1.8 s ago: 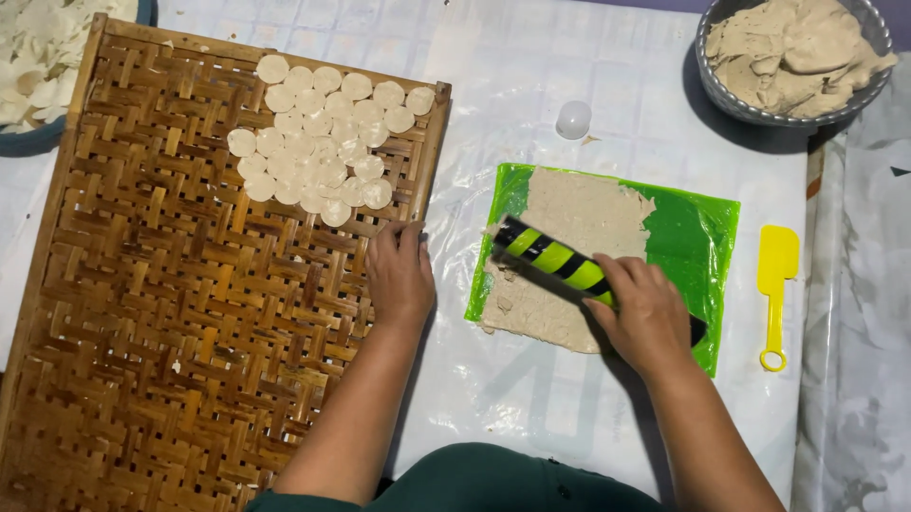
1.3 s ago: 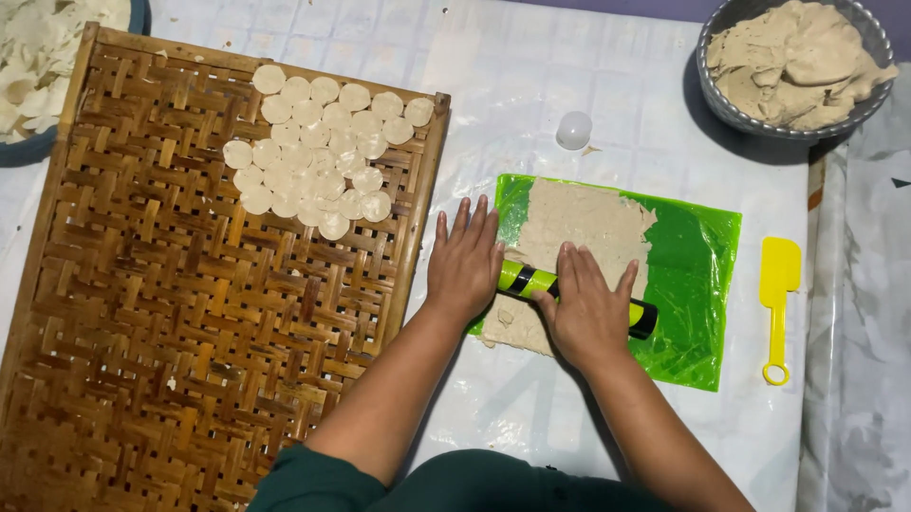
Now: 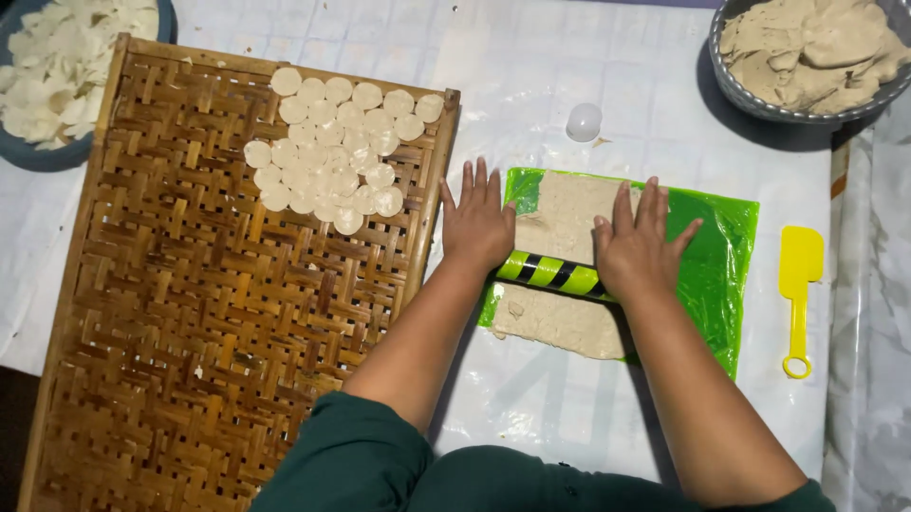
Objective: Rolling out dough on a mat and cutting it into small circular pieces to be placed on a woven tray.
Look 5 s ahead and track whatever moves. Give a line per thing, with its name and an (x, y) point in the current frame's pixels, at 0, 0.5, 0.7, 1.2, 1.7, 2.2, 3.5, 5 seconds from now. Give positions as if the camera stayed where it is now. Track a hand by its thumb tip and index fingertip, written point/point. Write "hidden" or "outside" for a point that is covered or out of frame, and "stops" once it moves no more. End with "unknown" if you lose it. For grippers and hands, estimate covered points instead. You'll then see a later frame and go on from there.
green and black striped rolling pin: (567, 277) (539, 316) (538, 339) (566, 292) (566, 218) (570, 203) (588, 143) (577, 284)
left hand: (507, 199)/(487, 158) (484, 280)/(476, 239) (484, 334)/(472, 288) (489, 291)/(497, 256) (506, 167)/(497, 135) (508, 142)/(496, 110) (499, 88)/(495, 55) (484, 219)/(479, 183)
right hand: (601, 219)/(627, 181) (567, 307)/(583, 265) (563, 354)/(584, 307) (596, 320)/(601, 281) (590, 182)/(611, 143) (602, 174)/(611, 156) (602, 187)/(606, 150) (569, 306)/(574, 265)

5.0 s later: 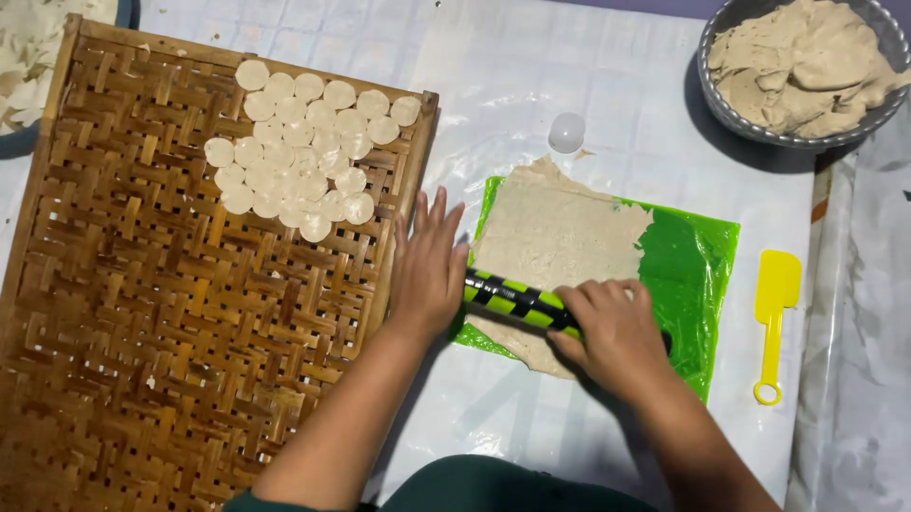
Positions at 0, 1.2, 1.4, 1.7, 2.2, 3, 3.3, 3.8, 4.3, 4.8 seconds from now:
green and black striped rolling pin: (561, 313) (539, 355) (540, 371) (555, 311) (550, 240) (559, 294) (550, 312) (535, 346) (531, 388) (557, 329)
left hand: (464, 241)/(459, 201) (463, 340)/(454, 290) (446, 360)/(455, 324) (472, 301)/(475, 264) (494, 182)/(480, 147) (496, 203)/(477, 167) (485, 247)/(484, 207) (473, 310)/(470, 273) (435, 373)/(456, 344) (490, 305)/(487, 278)
right hand: (552, 336)/(558, 293) (533, 363)/(551, 312) (549, 388)/(544, 336) (566, 331)/(567, 289) (558, 194)/(578, 152) (602, 226)/(626, 192) (593, 265)/(607, 232) (570, 325)/(589, 286) (570, 405)/(579, 362) (604, 333)/(616, 290)

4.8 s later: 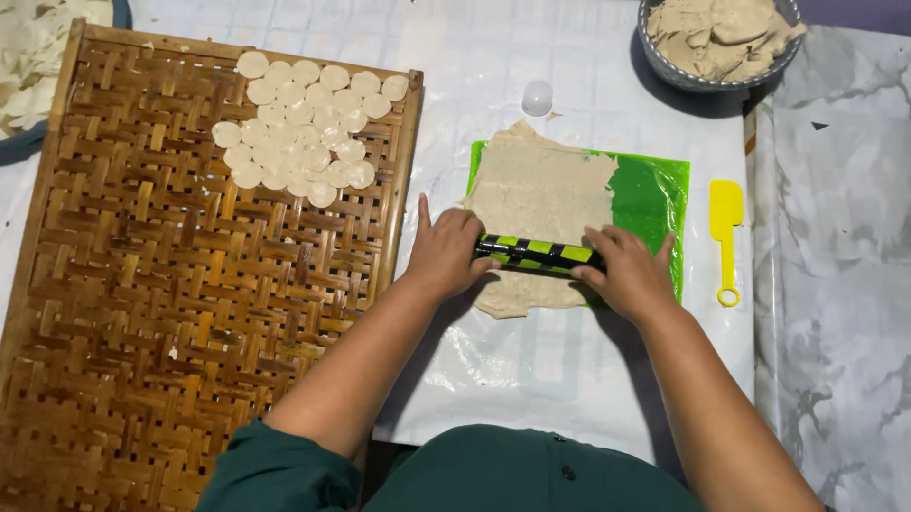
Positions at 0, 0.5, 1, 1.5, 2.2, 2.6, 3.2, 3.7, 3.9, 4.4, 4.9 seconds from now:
green and black striped rolling pin: (544, 256) (543, 276) (541, 287) (530, 199) (533, 155) (534, 121) (648, 150) stops
yellow plastic spatula: (727, 238) (727, 238) (727, 238) (727, 238) (727, 238) (727, 238) (737, 227) (609, 260) (535, 294) (578, 301) (671, 350)
strip of trimmed dough: hidden hidden hidden hidden hidden hidden hidden hidden hidden (498, 295) (519, 301)
left hand: (484, 245)/(479, 225) (499, 245)/(489, 208) (468, 290)/(486, 259) (488, 197)/(473, 161) (489, 101)/(469, 72) (485, 130)/(474, 87) (510, 343)/(529, 314) (505, 339)/(523, 307) (506, 339)/(522, 307) (507, 337)/(524, 305) (505, 322)/(518, 304)
right hand: (583, 264)/(589, 227) (574, 259)/(591, 225) (588, 313)/(581, 272) (550, 207)/(576, 164) (571, 104)/(580, 103) (568, 158)/(574, 126) (718, 238)/(748, 233) (605, 269)/(610, 257) (526, 299)/(526, 295) (575, 303)/(567, 295) (665, 351)/(669, 340)

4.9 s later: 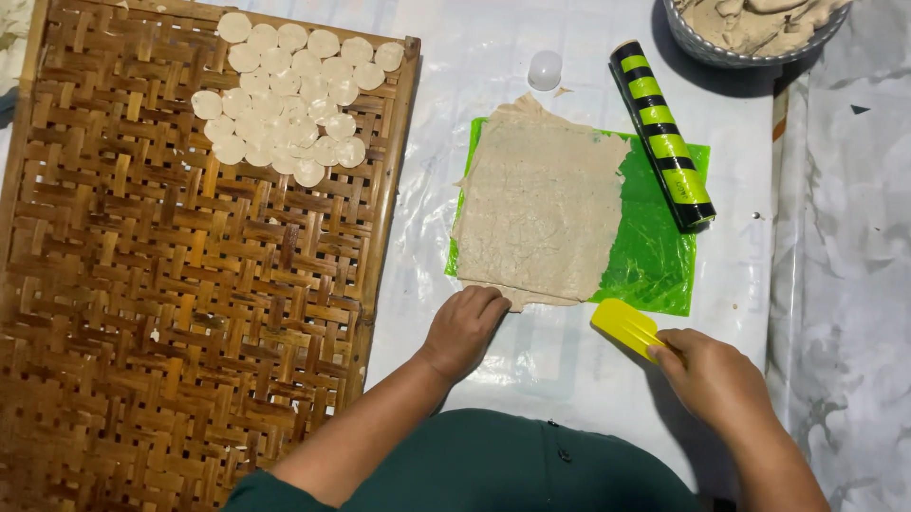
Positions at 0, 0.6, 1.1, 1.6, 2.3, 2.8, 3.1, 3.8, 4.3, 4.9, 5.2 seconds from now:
green and black striped rolling pin: (662, 135) (662, 135) (662, 135) (662, 135) (662, 135) (662, 135) (662, 135) (614, 130) (504, 199) (516, 155) (519, 145)
yellow plastic spatula: (660, 351) (626, 288) (611, 269) (574, 135) (619, 125) (735, 177) (723, 180) (716, 182) stops
strip of trimmed dough: (505, 297) (430, 243) (457, 195) (456, 173) (464, 108) (519, 103) (500, 69) (452, 174) hidden hidden hidden
left hand: (491, 318)/(504, 300) (405, 237)/(419, 224) (450, 184)/(450, 186) (450, 178)/(450, 170) (460, 116)/(463, 102) (513, 104)/(514, 97) (492, 66)/(496, 52) (421, 171)/(423, 144) (440, 165)/(438, 143) (461, 74)/(449, 50) (456, 51)/(440, 28)
right hand: (655, 351)/(660, 339) (617, 281)/(625, 273) (599, 261)/(609, 254) (560, 134)/(559, 129) (597, 127)/(604, 124) (725, 177)/(737, 166) (715, 176)/(745, 157) (611, 187)/(645, 147) (525, 218)/(534, 170) (541, 101)/(555, 80) (552, 66)/(563, 71)

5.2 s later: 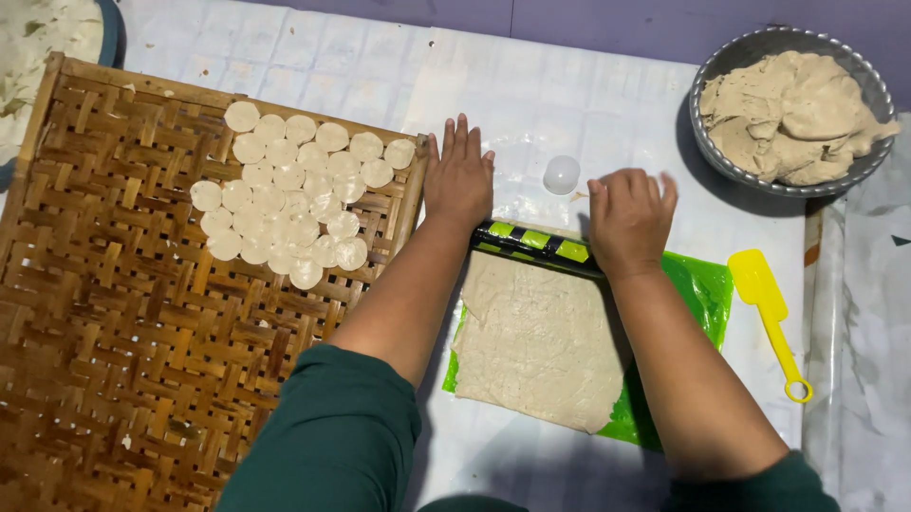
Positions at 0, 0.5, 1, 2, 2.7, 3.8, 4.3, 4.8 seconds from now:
green and black striped rolling pin: (548, 249) (537, 254) (536, 294) (526, 341) (507, 389) (532, 250) (547, 222) (555, 281)
left hand: (489, 156)/(473, 128) (452, 148)/(443, 118) (487, 218)/(476, 172) (465, 269)/(453, 221) (445, 374)/(437, 327) (481, 222)/(464, 185) (496, 166)/(475, 132) (493, 265)/(483, 221)
right hand: (592, 186)/(604, 188) (551, 289)/(557, 247) (569, 261)/(579, 225) (558, 291)/(575, 256) (535, 394)/(550, 349) (565, 237)/(575, 207) (560, 256)/(570, 209) (577, 308)/(585, 267)

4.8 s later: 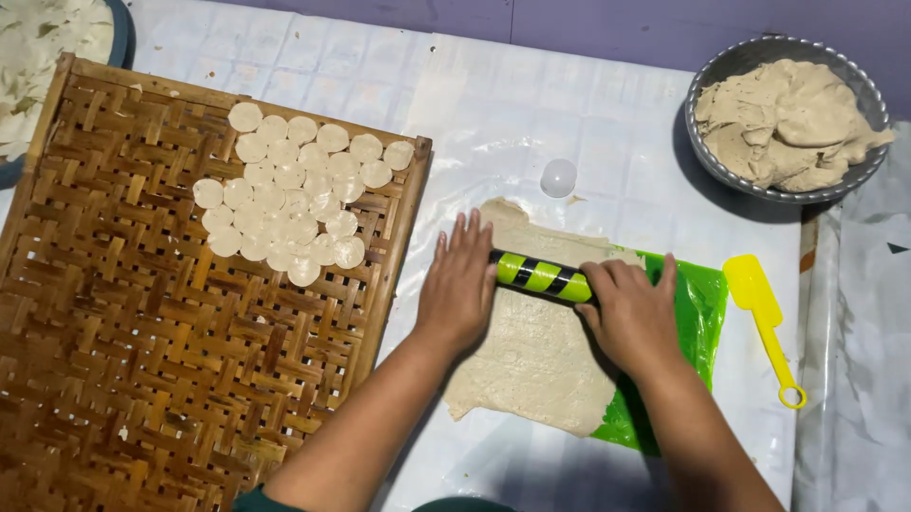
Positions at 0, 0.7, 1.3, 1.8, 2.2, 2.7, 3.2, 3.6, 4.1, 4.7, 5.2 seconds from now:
green and black striped rolling pin: (558, 282) (578, 227) (563, 337) (539, 351) (538, 350) (537, 349) (539, 349) (539, 349) (608, 326) (815, 372) (627, 365)
yellow plastic spatula: (764, 326) (764, 326) (764, 326) (768, 321) (610, 244) (553, 218) (707, 269) (763, 334) (770, 342) stops
small scrap of dough: hidden hidden hidden hidden hidden (504, 200) (515, 205) (488, 175) (506, 318) (616, 341) hidden
left hand: (495, 265)/(485, 221) (530, 171)/(513, 135) (519, 277)/(511, 228) (520, 351)/(517, 317) (517, 354)/(514, 318) (514, 335)/(514, 300) (511, 198)/(523, 176) (481, 180)/(482, 170) (504, 321)/(497, 301) (617, 348)/(610, 333) (621, 394)/(638, 342)
right hand: (579, 309)/(587, 268) (596, 191)/(613, 189) (567, 367)/(576, 332) (755, 326)/(779, 321) (593, 251)/(604, 244) (541, 222)/(545, 221) (706, 276)/(712, 266) (704, 321)/(727, 306) (615, 394)/(646, 358) (786, 431)/(837, 416) (652, 408)/(668, 365)

